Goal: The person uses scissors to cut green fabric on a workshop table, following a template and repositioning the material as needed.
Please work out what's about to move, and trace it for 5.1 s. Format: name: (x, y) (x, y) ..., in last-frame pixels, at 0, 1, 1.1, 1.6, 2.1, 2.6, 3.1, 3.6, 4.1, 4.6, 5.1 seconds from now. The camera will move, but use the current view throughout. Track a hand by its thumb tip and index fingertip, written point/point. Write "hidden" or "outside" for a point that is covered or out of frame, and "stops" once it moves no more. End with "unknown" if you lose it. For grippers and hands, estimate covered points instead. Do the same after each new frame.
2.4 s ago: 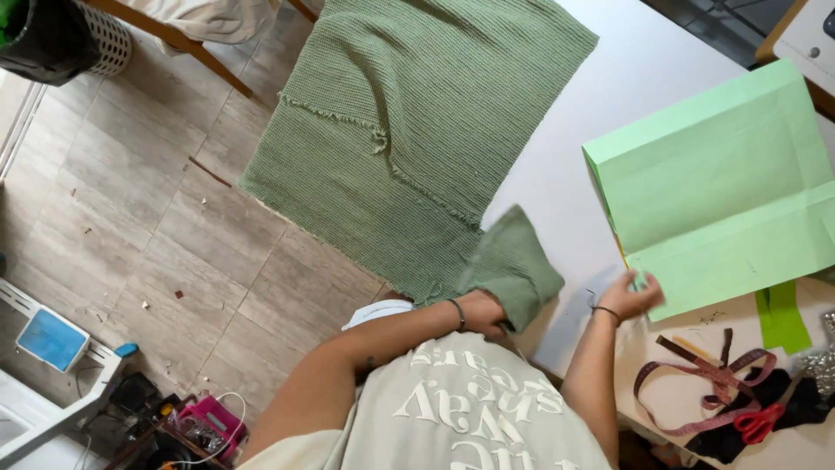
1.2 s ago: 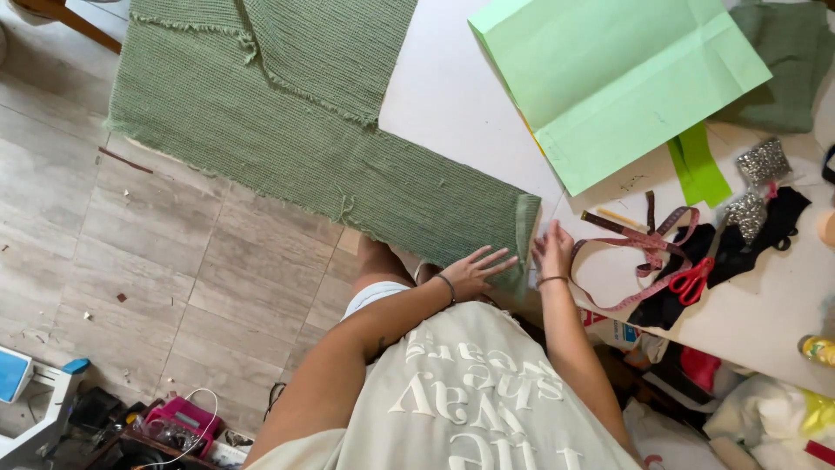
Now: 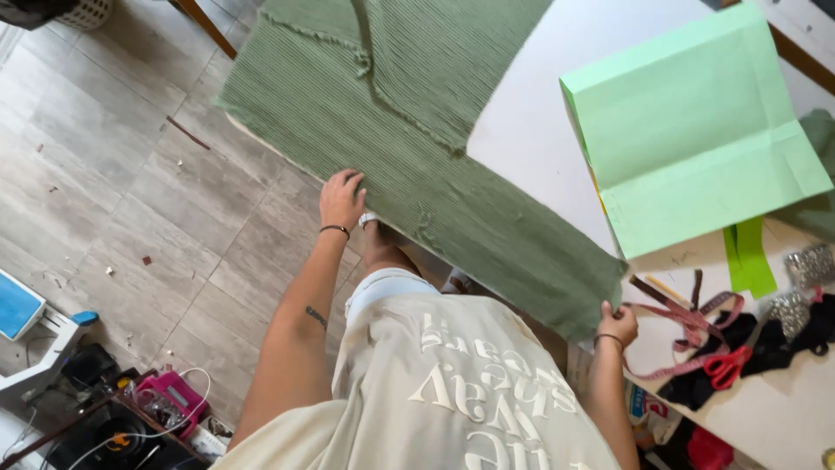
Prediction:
green waffle-weave fabric: (398, 117) (401, 72) (401, 64) (413, 65) (435, 114) (437, 115) (467, 106) (455, 94) (454, 83) (455, 96) (461, 95)
left hand: (364, 192)/(363, 175) (269, 23)/(269, 22) (251, 23)/(249, 19) (373, 134)/(383, 83) (476, 232)/(487, 212) (440, 230)/(463, 211) (386, 130)/(354, 102) (366, 105)/(332, 63) (363, 90)/(328, 50) (373, 129)/(369, 86) (388, 199)/(400, 151)
right hand: (605, 300)/(619, 305) (472, 160)/(484, 166) (473, 161)/(487, 170) (526, 177)/(537, 181) (616, 278)/(628, 286) (615, 161)/(650, 159) (735, 100)/(746, 97) (491, 183)/(533, 173) (488, 161)/(526, 139) (550, 302)/(550, 320) (580, 292)/(592, 298)

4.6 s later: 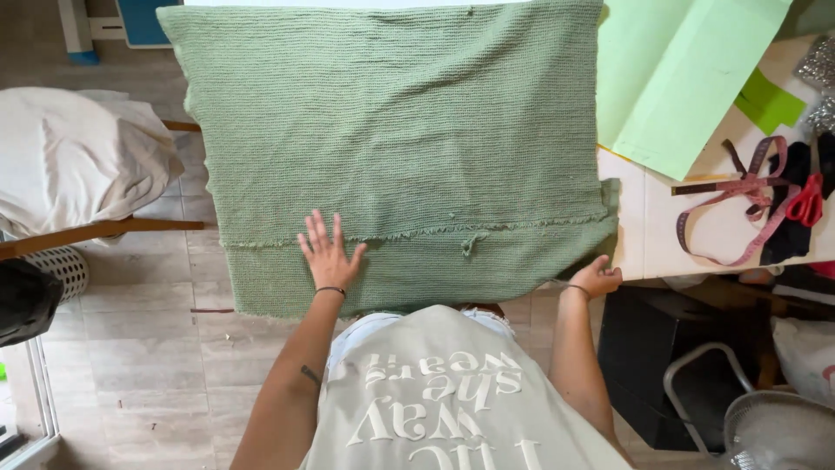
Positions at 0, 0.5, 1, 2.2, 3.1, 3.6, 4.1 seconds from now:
green waffle-weave fabric: (404, 157) (411, 159) (414, 168) stops
left hand: (365, 242)/(336, 211) (418, 283)/(398, 239) (421, 291)/(405, 248) (333, 291)/(287, 296) (266, 297)/(229, 309) (262, 298)/(245, 300) (267, 295)/(249, 297)
right hand: (606, 254)/(617, 268) (633, 244)/(646, 242) (693, 249)/(709, 246) (548, 272)/(594, 235) (564, 265)/(607, 223) stops

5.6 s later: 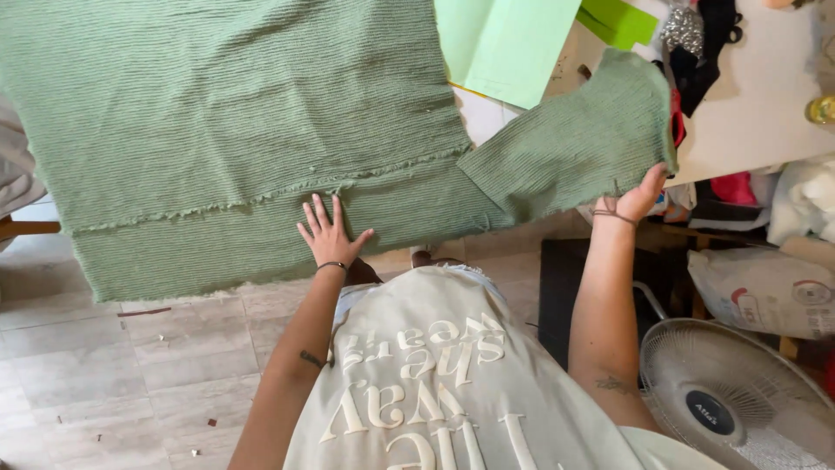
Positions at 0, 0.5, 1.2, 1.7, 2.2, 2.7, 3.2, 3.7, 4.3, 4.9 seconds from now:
green waffle-weave fabric: (261, 131) (276, 135) (273, 148) (267, 136) (262, 138) (268, 154) (267, 161) (267, 156) (267, 155) (262, 159)
left hand: (373, 233)/(336, 195) (349, 226)/(310, 182) (374, 246)/(358, 211) (371, 257)/(364, 238) (376, 241)/(368, 221) (377, 255)/(391, 231) (405, 258)/(399, 242) (418, 222)/(408, 216) (391, 234)/(383, 216) (366, 234)/(359, 216)
right hand: (653, 156)/(655, 150) (679, 163)/(678, 151) (637, 204)/(637, 203) (631, 210)/(637, 206) (633, 191)/(630, 196) (721, 159)/(746, 164) (621, 160)/(631, 145) (458, 247)/(449, 238) (507, 203)/(527, 193) (496, 194)/(509, 192)

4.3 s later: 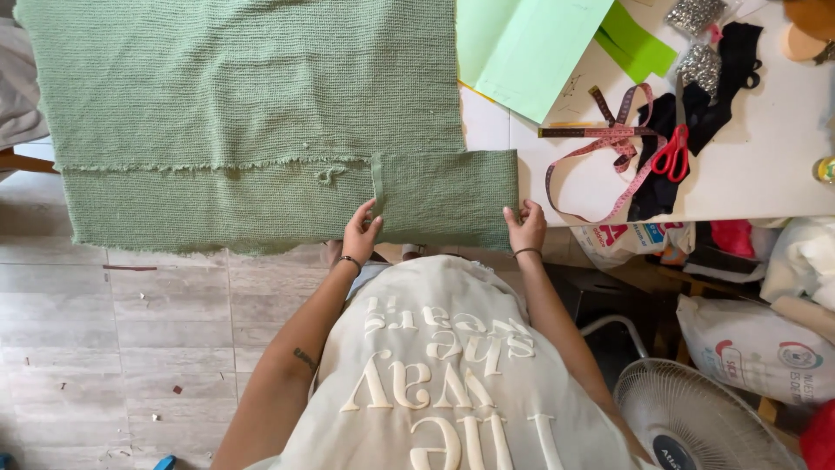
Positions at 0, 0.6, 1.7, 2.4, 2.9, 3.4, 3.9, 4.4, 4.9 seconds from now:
green waffle-weave fabric: (267, 117) (262, 122) (263, 124) (266, 124) (262, 131) (266, 132) (262, 133) (255, 130) (257, 121)
light green paper template: (527, 47) (527, 47) (527, 47) (527, 47) (527, 36) (552, 21) (588, 43) (545, 38) (553, 24)
left hand: (381, 219)/(376, 200) (356, 216)/(352, 197) (359, 212)/(352, 197) (315, 195)/(317, 182) (324, 219)/(315, 213) (324, 227)/(312, 220) (322, 225)/(301, 210) (324, 225)/(301, 209) (330, 236)/(307, 215)
right hand: (504, 209)/(526, 201) (495, 199)/(508, 199) (499, 199)/(511, 197) (487, 203)/(496, 198) (534, 86)/(543, 100) (618, 79)/(615, 70) (690, 111)/(689, 94) (518, 138)/(513, 142) (502, 88)/(498, 97)

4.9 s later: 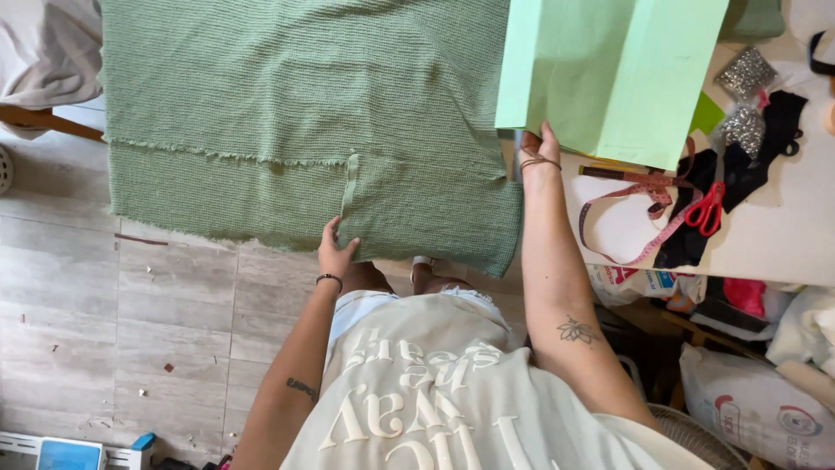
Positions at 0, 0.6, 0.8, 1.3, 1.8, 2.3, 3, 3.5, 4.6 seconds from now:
green waffle-weave fabric: (307, 117) (302, 136) (267, 146) (246, 158) (247, 160) (241, 162) (244, 156) stops
light green paper template: (611, 65) (626, 87) (528, 116) (474, 147) (470, 160) (465, 162) (456, 169) stops
left hand: (359, 239)/(338, 216) (353, 235)/(339, 229) (353, 240)/(342, 235) (337, 234)/(342, 231) (355, 232)/(347, 232) (362, 236)/(349, 232) (352, 235)/(344, 228) (353, 238)/(347, 232) (349, 230)/(345, 229)
right hand: (547, 118)/(541, 126) (594, 197)/(606, 185) (562, 214)/(564, 204) (546, 220)/(550, 203) (551, 220)/(557, 211) (545, 222)/(553, 217) (538, 257)/(541, 249) (523, 248)/(537, 244) (524, 243)/(531, 248)

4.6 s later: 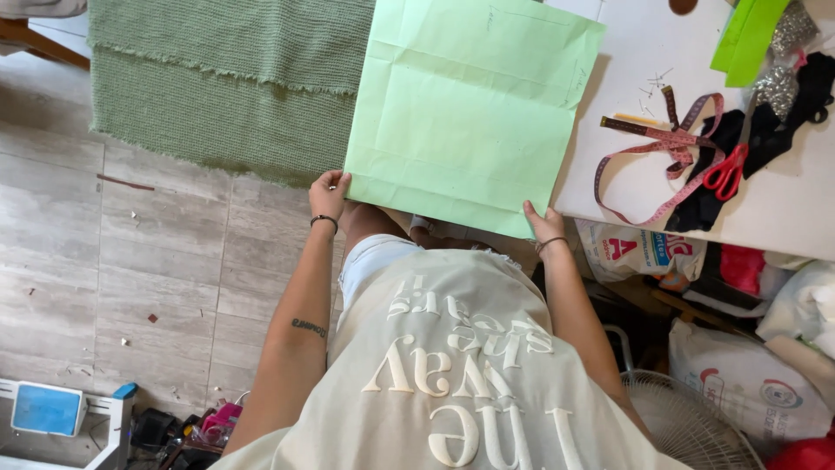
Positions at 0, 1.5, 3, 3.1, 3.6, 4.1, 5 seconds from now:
green waffle-weave fabric: (241, 78) (241, 69) (243, 72) (242, 72) (259, 79) (258, 84) (269, 71)
light green paper template: (472, 107) (464, 110) (470, 105) (469, 104) (512, 90) (515, 60) (439, 25)
left hand: (348, 174)/(344, 173) (345, 175)/(339, 175) (348, 173)/(341, 173) (348, 171)/(341, 172) (348, 176)/(340, 172) (347, 177)/(340, 172) (389, 208)/(400, 189)
right hand: (531, 202)/(537, 208) (519, 213)/(528, 214) (519, 207)/(529, 210) (523, 209)/(532, 211) (610, 191)/(608, 187) (637, 130)/(633, 124) (541, 91)/(550, 96)

